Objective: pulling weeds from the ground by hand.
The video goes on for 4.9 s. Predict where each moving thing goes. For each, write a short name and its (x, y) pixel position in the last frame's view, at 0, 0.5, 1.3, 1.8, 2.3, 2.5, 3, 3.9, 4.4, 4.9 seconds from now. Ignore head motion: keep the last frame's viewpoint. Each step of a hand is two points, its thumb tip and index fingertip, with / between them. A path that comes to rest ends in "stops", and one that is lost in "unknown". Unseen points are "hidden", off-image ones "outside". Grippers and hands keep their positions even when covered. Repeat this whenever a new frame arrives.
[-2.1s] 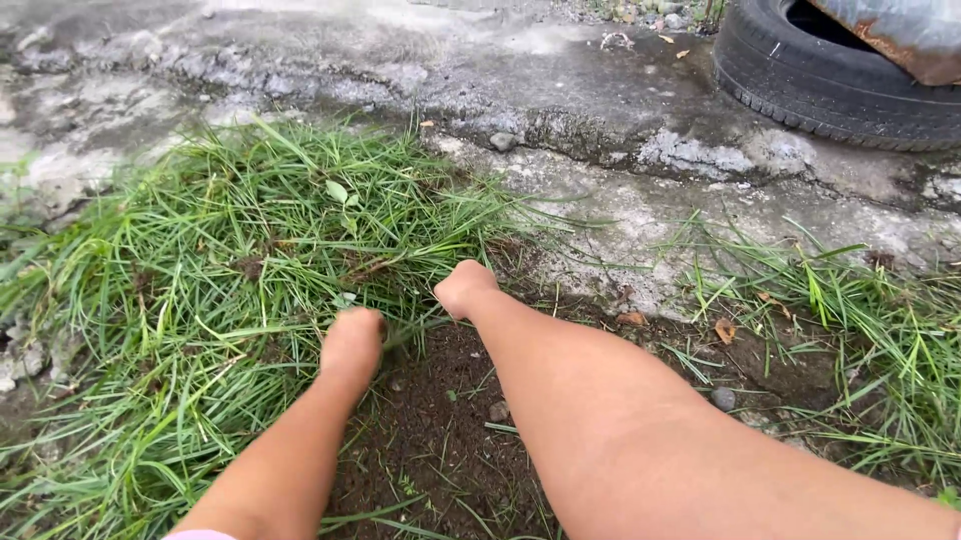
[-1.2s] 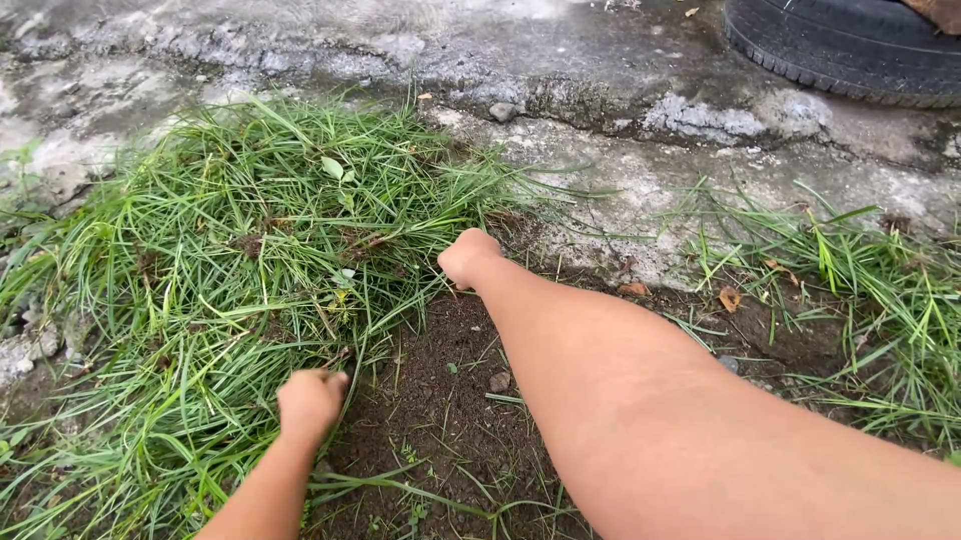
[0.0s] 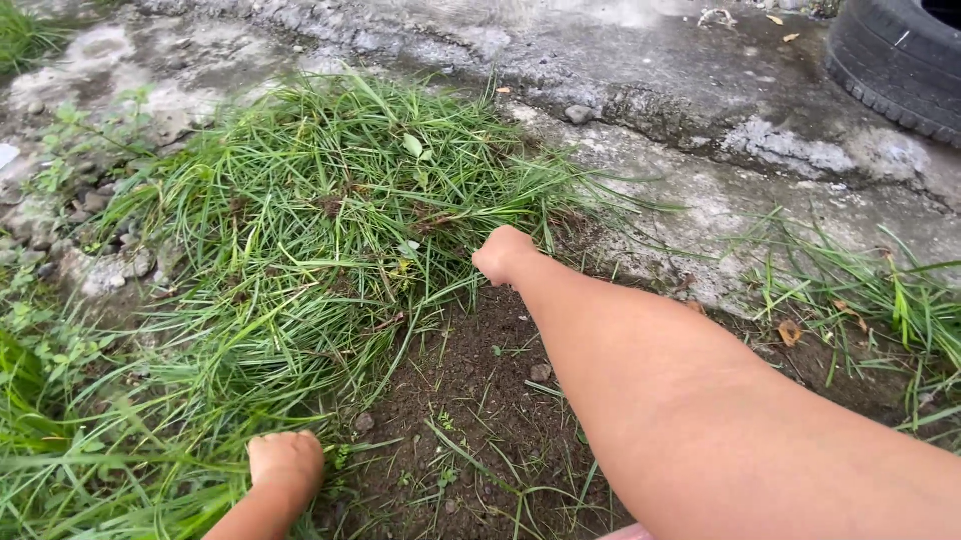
tuft of long grass: (293, 447) (331, 414) (322, 436) (332, 373) hidden hidden hidden hidden hidden hidden
left hand: (306, 451)/(299, 446) (356, 414)/(354, 408) (301, 392)/(317, 405) (360, 331)/(339, 323) (338, 432)/(340, 425) (341, 433)/(324, 422) (333, 417)/(330, 418) (359, 429)/(334, 412) (346, 428)/(320, 409) (282, 413)/(254, 420)
right hand: (481, 259)/(490, 272) (488, 271)/(490, 276) (491, 269)/(487, 272) (472, 276)/(473, 267) (463, 289)/(463, 276) (460, 292)/(460, 278) (465, 293)/(466, 281) (388, 327)/(396, 288) (322, 307)/(355, 279) (323, 332)/(332, 334)

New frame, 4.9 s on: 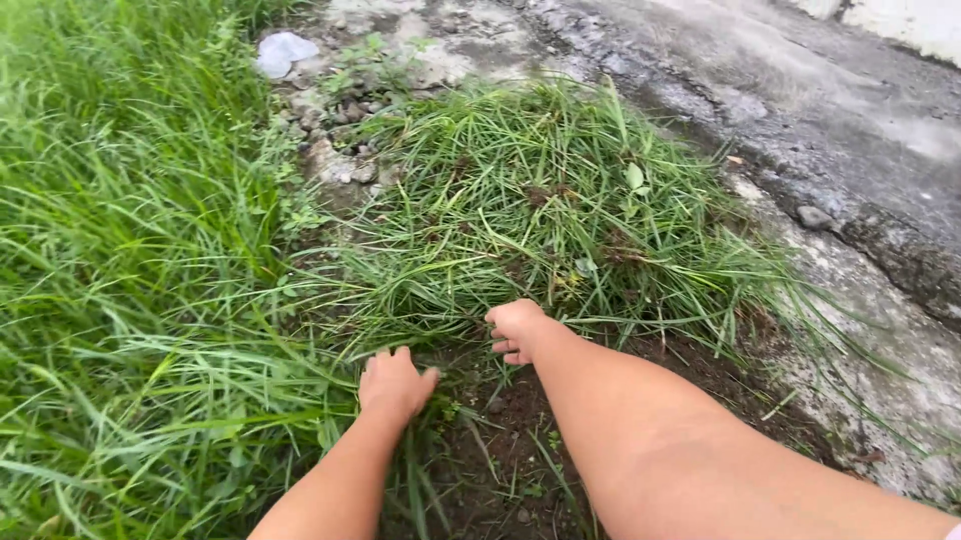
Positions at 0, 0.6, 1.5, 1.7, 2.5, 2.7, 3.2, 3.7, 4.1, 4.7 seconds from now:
few loose grass blades: hidden (432, 359) (448, 345) (478, 286) hidden hidden hidden hidden hidden hidden
left hand: (433, 374)/(405, 365) (419, 419)/(390, 380) (409, 419)/(382, 382) (417, 411)/(384, 377) (441, 385)/(438, 382) (447, 375)/(435, 382) (432, 371)/(425, 385) (445, 395)/(437, 388) (450, 383)/(435, 390) (450, 344)/(443, 350)
right hand: (488, 319)/(490, 323) (436, 386)/(425, 370) (439, 358)/(452, 363) (498, 280)/(508, 275) (496, 332)/(492, 325) (503, 334)/(498, 327) (506, 330)/(499, 323) (495, 336)/(489, 331) (504, 341)/(497, 341) (506, 336)/(503, 338)

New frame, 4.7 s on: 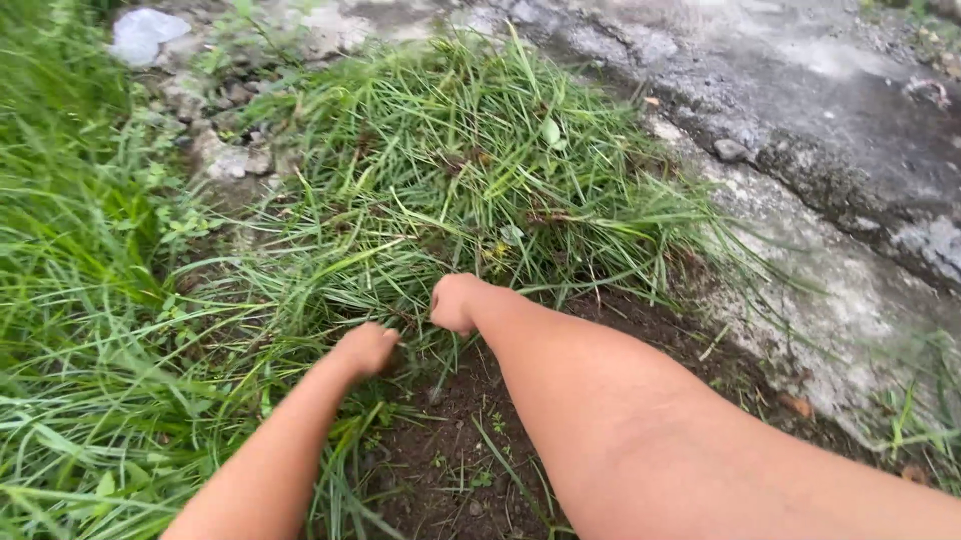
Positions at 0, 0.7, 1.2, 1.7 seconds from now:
grass clump with muddy roots: (357, 393) (357, 428) (341, 444) (332, 371)
left hand: (389, 338)/(384, 346) (383, 424)/(373, 408) (362, 414)/(362, 424) (304, 334)/(322, 355)
right hand: (439, 322)/(439, 324) (408, 322)/(417, 326) (410, 325)/(429, 334) (385, 330)/(392, 333)

